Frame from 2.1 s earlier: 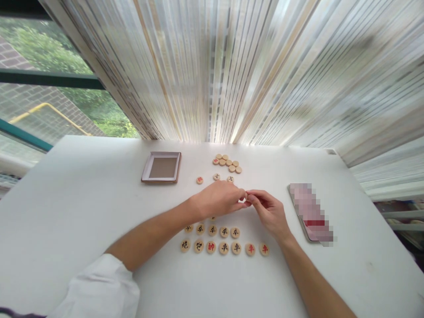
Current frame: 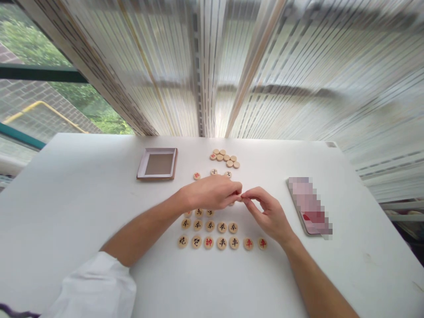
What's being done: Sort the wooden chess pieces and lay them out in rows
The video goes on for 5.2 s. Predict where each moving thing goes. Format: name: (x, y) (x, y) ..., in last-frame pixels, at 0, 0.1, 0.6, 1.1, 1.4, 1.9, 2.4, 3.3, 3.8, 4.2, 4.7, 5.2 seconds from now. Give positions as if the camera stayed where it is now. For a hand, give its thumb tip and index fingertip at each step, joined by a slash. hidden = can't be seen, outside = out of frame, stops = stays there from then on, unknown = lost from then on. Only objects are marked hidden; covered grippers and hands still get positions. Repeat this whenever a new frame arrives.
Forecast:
wooden chess piece with black elephant character: (240, 198) (241, 198) (243, 199) (242, 216) (241, 214) (236, 213) stops
left hand: (239, 197)/(234, 200) (239, 197)/(235, 201) (231, 180)/(231, 183) (228, 176)/(226, 178) (228, 178)/(228, 180) (229, 180)/(230, 182) (228, 181)/(230, 182) (199, 172)/(201, 166) (196, 178)/(198, 172) (199, 173)/(199, 171) (202, 173)/(201, 171) (211, 175)/(213, 168)
right hand: (246, 200)/(243, 198) (246, 200)/(242, 198) (248, 202)/(239, 197) (244, 216)/(244, 217) (241, 212)/(242, 214) (237, 210)/(239, 211) (233, 211)/(237, 214) (248, 195)/(248, 198) stops

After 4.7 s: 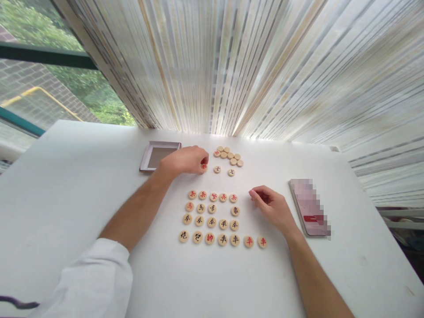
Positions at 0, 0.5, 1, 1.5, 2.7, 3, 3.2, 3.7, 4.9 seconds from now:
wooden chess piece with red cannon character: (233, 162) (233, 162) (233, 162) (230, 164) (248, 190) (248, 191) (249, 192) (249, 198) (251, 193)
left hand: (205, 170)/(204, 167) (214, 171)/(217, 165) (228, 170)/(240, 165) (228, 169)/(231, 170) (249, 196)/(251, 192) (247, 196)/(249, 193) (247, 198)/(250, 194) (246, 205)/(249, 202) (248, 198)/(251, 194)

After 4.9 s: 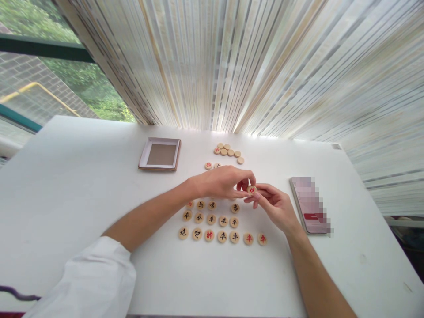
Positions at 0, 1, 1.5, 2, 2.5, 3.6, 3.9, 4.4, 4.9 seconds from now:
wooden chess piece with red cannon character: (252, 190) (253, 190) (252, 190) (252, 189) (252, 187) (253, 188) (254, 187) (263, 204) (274, 240)
left hand: (249, 195)/(252, 191) (254, 193)/(254, 189) (253, 197)/(254, 191) (255, 194)/(253, 190) (253, 186)/(253, 186) (248, 191)/(255, 187) (230, 174)/(233, 170) (210, 168)/(210, 160) (212, 168)/(210, 158)
right hand: (254, 194)/(251, 187) (255, 192)/(252, 190) (254, 192)/(251, 190) (255, 189)/(252, 189) (255, 192)/(258, 183) (256, 189)/(257, 181) (256, 188)/(255, 183) (264, 207)/(264, 200) (275, 240)/(274, 235)

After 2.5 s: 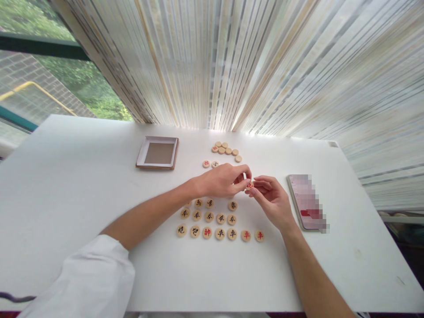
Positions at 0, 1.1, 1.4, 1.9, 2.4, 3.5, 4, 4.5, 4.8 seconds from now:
wooden chess piece with red cannon character: (249, 185) (250, 185) (251, 184) (260, 201) (271, 236) stops
wooden chess piece with red cannon character: (238, 158) (238, 158) (238, 158) (238, 158) (238, 158) (238, 158) (238, 158) (239, 158) (244, 167)
left hand: (250, 183)/(250, 183) (245, 188)/(252, 184) (227, 172)/(230, 168) (208, 166)/(208, 158) (209, 166)/(207, 157) (206, 163)/(207, 155) (212, 158)/(215, 153) (214, 153)/(219, 151) (213, 152)/(213, 155)
right hand: (252, 189)/(255, 180) (253, 187)/(254, 178) (253, 185)/(252, 181) (261, 204)/(261, 197) (272, 236)/(271, 232) (274, 234)/(273, 232) (256, 174)/(253, 171) (243, 165)/(235, 157) (247, 175)/(240, 167)

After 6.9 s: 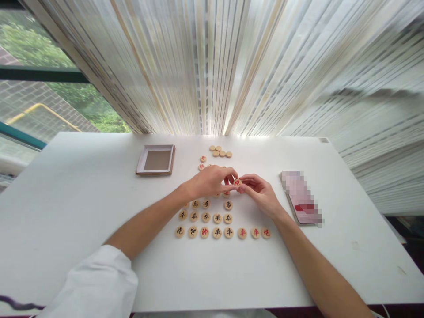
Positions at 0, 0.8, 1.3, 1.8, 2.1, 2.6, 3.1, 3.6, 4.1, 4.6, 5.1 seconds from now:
left hand: (237, 188)/(237, 181) (234, 187)/(238, 183) (236, 190)/(240, 186) (237, 196)/(240, 193) (236, 195)/(239, 191) (235, 191)/(237, 186) (237, 187)/(240, 183) (244, 186)/(237, 184) (242, 185)/(240, 186) (238, 184)/(243, 181) (237, 185)/(240, 184)
right hand: (241, 186)/(240, 180) (241, 187)/(240, 181) (240, 189)/(241, 183) (238, 191)/(240, 190) (239, 189)/(238, 189) (241, 189)/(236, 183) (242, 188)/(242, 182) (241, 190)/(241, 183) (242, 190)/(241, 183) (246, 185)/(248, 179) (243, 189)/(244, 183)

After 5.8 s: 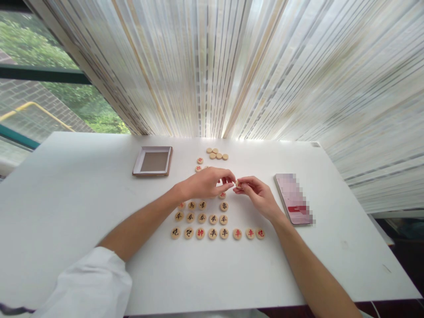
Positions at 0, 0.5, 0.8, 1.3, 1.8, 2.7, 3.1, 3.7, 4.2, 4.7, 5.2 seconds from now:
wooden chess piece with red cannon character: (260, 233) (260, 233) (260, 233) (260, 233) (260, 233) (258, 231) (256, 220) (234, 219) stops
wooden chess piece with red cannon character: (238, 185) (236, 185) (235, 188) (233, 191) (244, 206) (265, 234) (261, 220) (239, 217) (246, 214) (248, 216) (247, 218)
left hand: (233, 186)/(236, 185) (238, 191)/(234, 184) (238, 191)/(233, 190) (234, 193)/(232, 194) (225, 181)/(226, 181) (222, 181)/(224, 182) (222, 183)/(224, 184) (221, 182)/(223, 183) (221, 183)/(223, 184) (221, 184)/(224, 185) (228, 196)/(230, 198)
right hand: (243, 184)/(238, 182) (237, 193)/(235, 182) (234, 196)/(234, 188) (231, 196)/(233, 191) (262, 225)/(260, 224) (259, 238)/(255, 227) (256, 223)/(254, 218) (233, 221)/(233, 220) (240, 219)/(237, 213) (247, 221)/(242, 214) (247, 220)/(242, 218)

